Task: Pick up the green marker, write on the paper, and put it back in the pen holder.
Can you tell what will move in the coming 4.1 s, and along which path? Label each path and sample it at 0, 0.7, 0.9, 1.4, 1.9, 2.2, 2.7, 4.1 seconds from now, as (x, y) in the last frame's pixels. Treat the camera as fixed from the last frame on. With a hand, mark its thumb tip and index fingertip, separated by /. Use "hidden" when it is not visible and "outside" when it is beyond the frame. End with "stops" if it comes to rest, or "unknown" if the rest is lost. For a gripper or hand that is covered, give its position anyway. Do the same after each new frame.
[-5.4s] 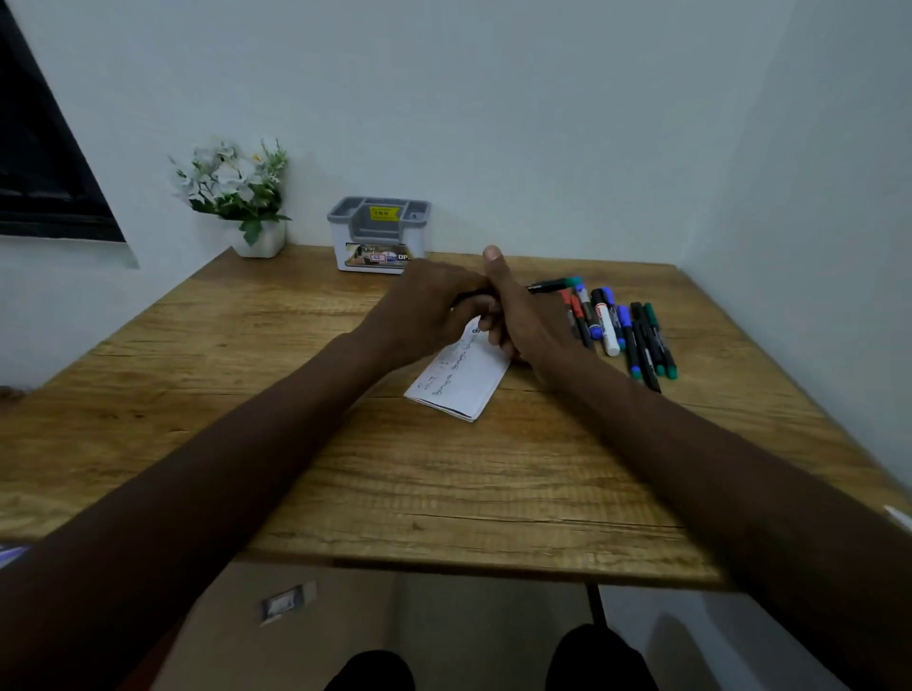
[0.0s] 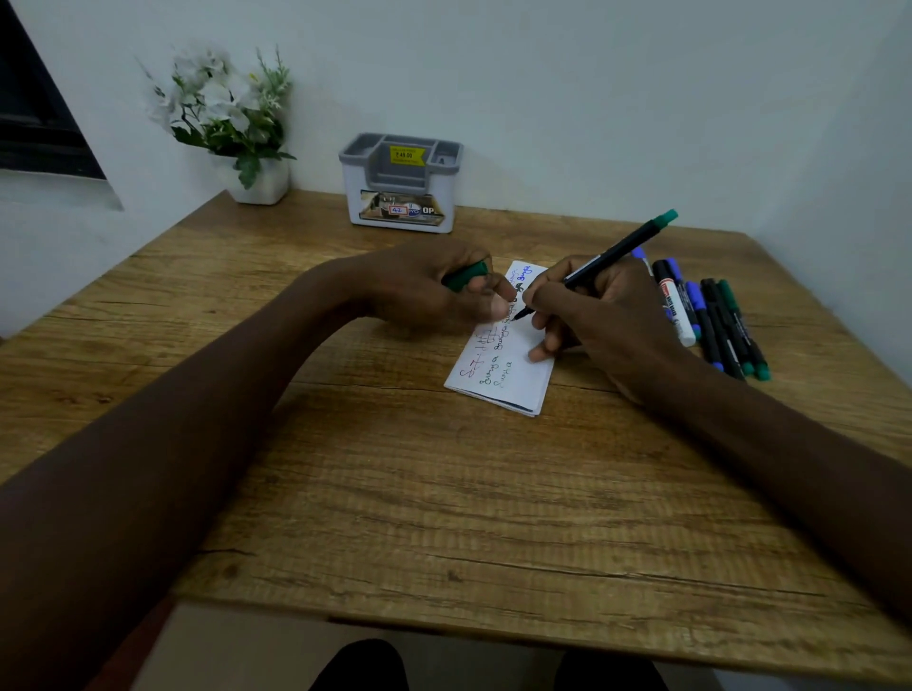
green marker: (596, 265) (611, 255) (593, 258) (569, 265) (446, 161) (360, 84) (364, 77) (395, 101)
green marker cap: (465, 275) (502, 285) (495, 282) (477, 256) (385, 138) (308, 71) (338, 42) (391, 91)
left hand: (506, 307)/(487, 307) (507, 299)/(521, 279) (507, 295)/(520, 275) (517, 275)/(518, 261) (409, 150)/(398, 144) (329, 95)/(319, 84) (350, 63)/(348, 59) (383, 126)/(367, 133)
right hand: (535, 294)/(533, 305) (579, 255)/(558, 278) (557, 264)/(552, 275) (544, 272)/(544, 265) (511, 289)/(524, 244) (498, 314)/(499, 293) stops

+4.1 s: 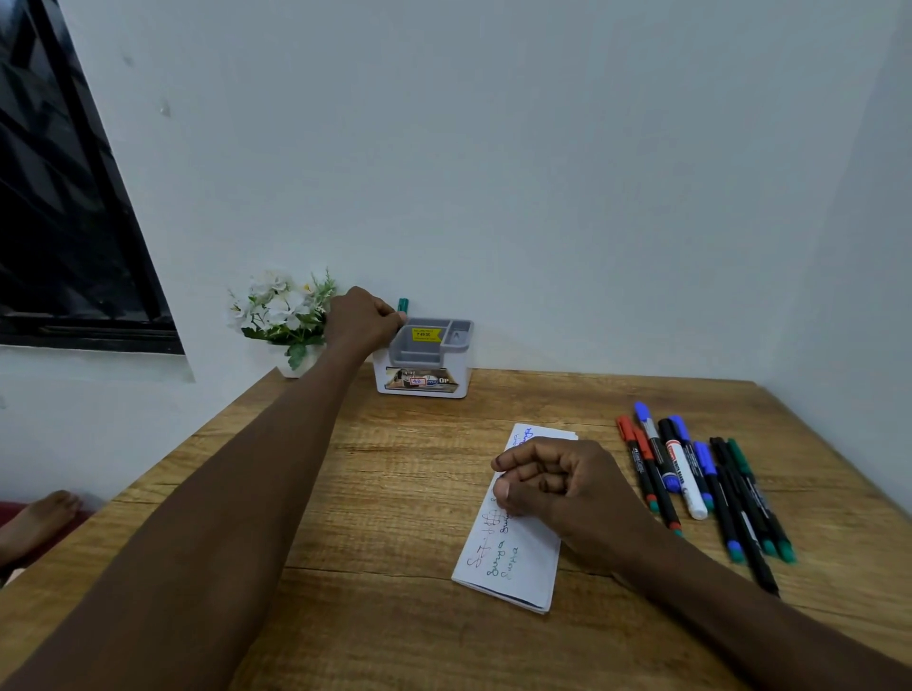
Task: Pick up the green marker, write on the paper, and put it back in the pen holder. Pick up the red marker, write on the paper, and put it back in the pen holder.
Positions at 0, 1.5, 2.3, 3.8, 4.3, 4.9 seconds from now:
red marker: (638, 464) (638, 464) (643, 468) (593, 480) (592, 480) (554, 471)
red marker cap: (626, 429) (626, 429) (625, 432) hidden (448, 441) (461, 466)
left hand: (406, 314)/(393, 319) (459, 318)/(456, 313) (588, 422)/(627, 419) (531, 474)/(530, 496) (481, 471)/(449, 472) (486, 531)/(468, 502)
right hand: (501, 490)/(499, 471) (502, 488)/(501, 469) (509, 490)/(504, 491) (538, 424)/(530, 494) (540, 454)/(533, 473) (523, 503)/(526, 514)

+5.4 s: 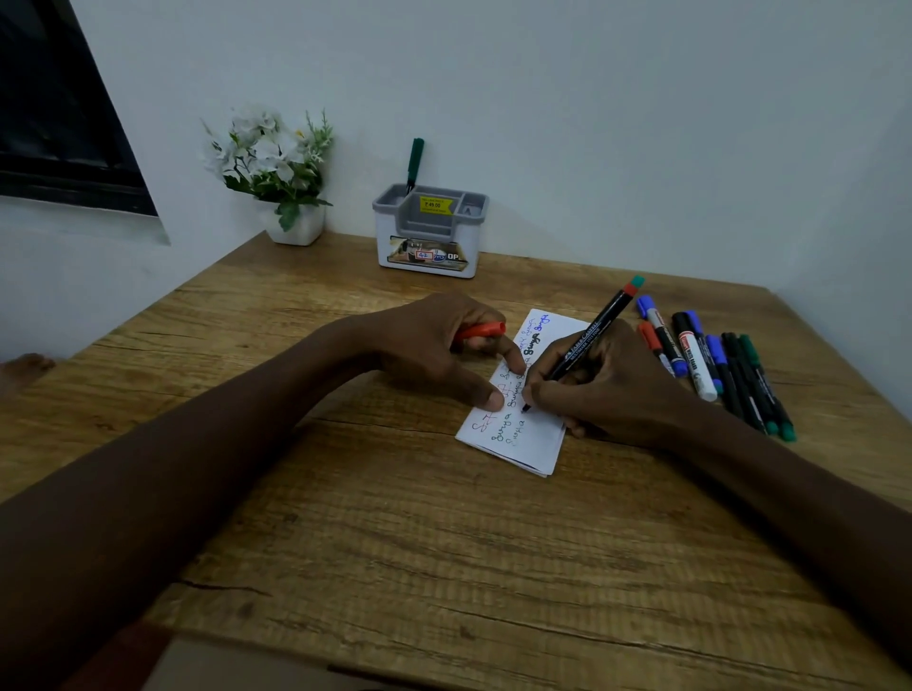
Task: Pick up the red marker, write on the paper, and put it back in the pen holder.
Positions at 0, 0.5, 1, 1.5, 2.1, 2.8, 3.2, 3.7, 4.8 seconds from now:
red marker: (586, 341) (586, 335) (584, 329) (585, 327) (589, 320) (615, 308) (619, 313) (602, 317) (578, 330)
red marker cap: (482, 331) (481, 331) (479, 332) (479, 331) (479, 331) (481, 330) (485, 328) (490, 326) (502, 334)
left hand: (499, 404)/(489, 374) (506, 404)/(515, 377) (505, 405)/(502, 374) (498, 404)/(489, 374) (507, 401)/(516, 373) (520, 375)/(488, 372) (516, 319)/(505, 357) (520, 340)/(529, 326) (527, 347)/(524, 359)
right hand: (531, 387)/(535, 391) (533, 381)/(536, 386) (534, 377)/(535, 385) (536, 374)/(539, 382) (528, 364)/(540, 376) (550, 340)/(555, 341) (579, 306)/(558, 324) (594, 314)/(591, 320) (553, 341)/(547, 333)

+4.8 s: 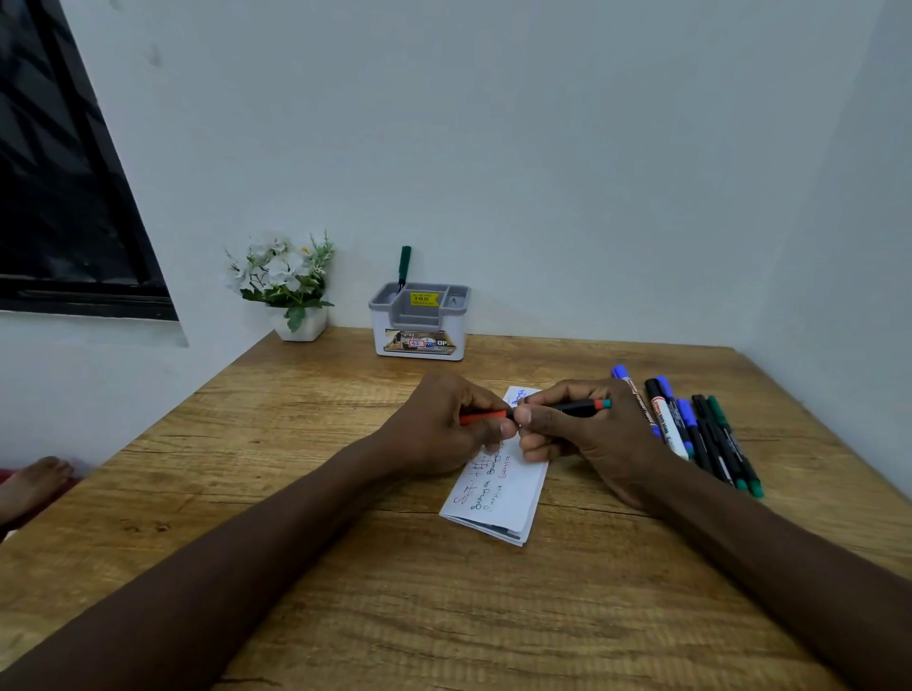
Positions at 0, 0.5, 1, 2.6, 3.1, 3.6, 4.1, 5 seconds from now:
red marker: (549, 409) (522, 377) (446, 309) (401, 281) stops
red marker cap: (484, 416) (474, 356) (430, 267) (404, 267) stops
red marker: (634, 421) (634, 421) (634, 421) (634, 421) (601, 402) (571, 385) (597, 406) (590, 409)
red marker cap: (624, 403) (624, 403) (624, 403) (624, 403) (589, 387) (557, 372) (520, 381) (452, 396)
left hand: (510, 425)/(508, 436) (508, 374)/(498, 359) (431, 294)/(430, 295) (577, 369)/(583, 366) unknown
right hand: (529, 420)/(524, 412) (540, 393)/(522, 369) (515, 415)/(505, 393) (517, 419)/(511, 428) (521, 419)/(512, 439) (514, 412)/(520, 434) (555, 360)/(541, 438) (538, 419)/(533, 417)

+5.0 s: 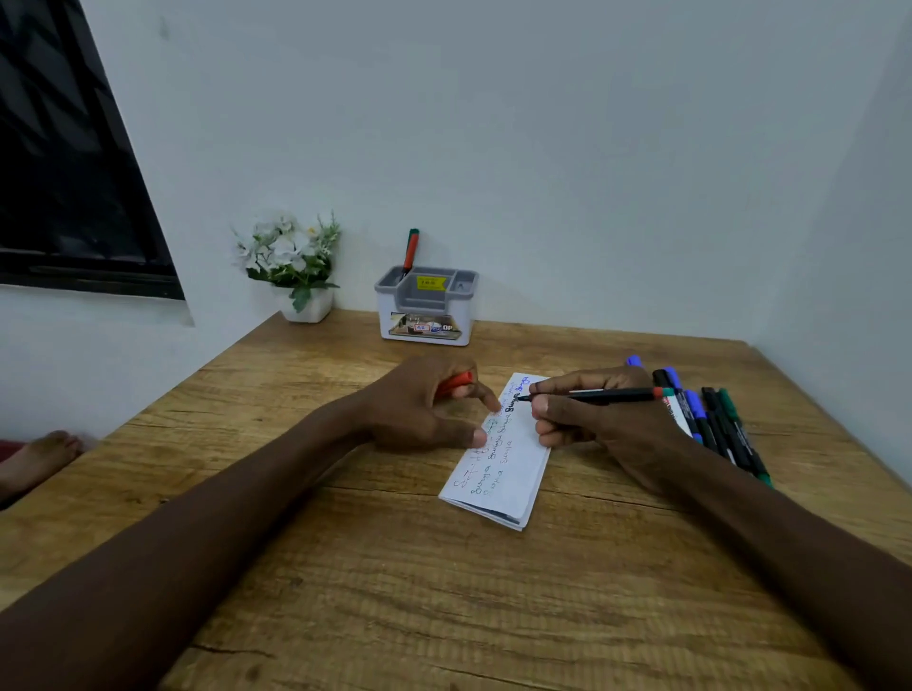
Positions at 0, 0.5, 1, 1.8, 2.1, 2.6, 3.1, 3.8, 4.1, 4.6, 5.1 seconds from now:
red marker: (596, 396) (564, 378) (555, 384) (557, 376) (558, 375) (563, 372) (562, 370) (568, 367) (562, 370) (548, 374) (526, 392)
red marker cap: (456, 380) (461, 399) (458, 399) (459, 400) (458, 399) (458, 400) (458, 400) (457, 369) (464, 379) (467, 385) (465, 390)
left hand: (482, 436)/(463, 407) (485, 450)/(455, 424) (482, 447)/(450, 421) (484, 446)/(454, 421) (481, 446)/(454, 422) (479, 447)/(448, 423) (480, 446)/(451, 423) (484, 374)/(488, 383) (494, 393)/(499, 367) (492, 389)/(500, 372) (492, 384)/(499, 391)
right hand: (542, 406)/(537, 404) (524, 410)/(523, 419) (517, 421)/(519, 426) (519, 412)/(520, 422) (522, 409)/(522, 419) (525, 407)/(528, 417) (524, 401)/(530, 410) (529, 372)/(535, 377) (567, 360)/(534, 367) (542, 369)/(536, 376) (523, 388)/(520, 399)

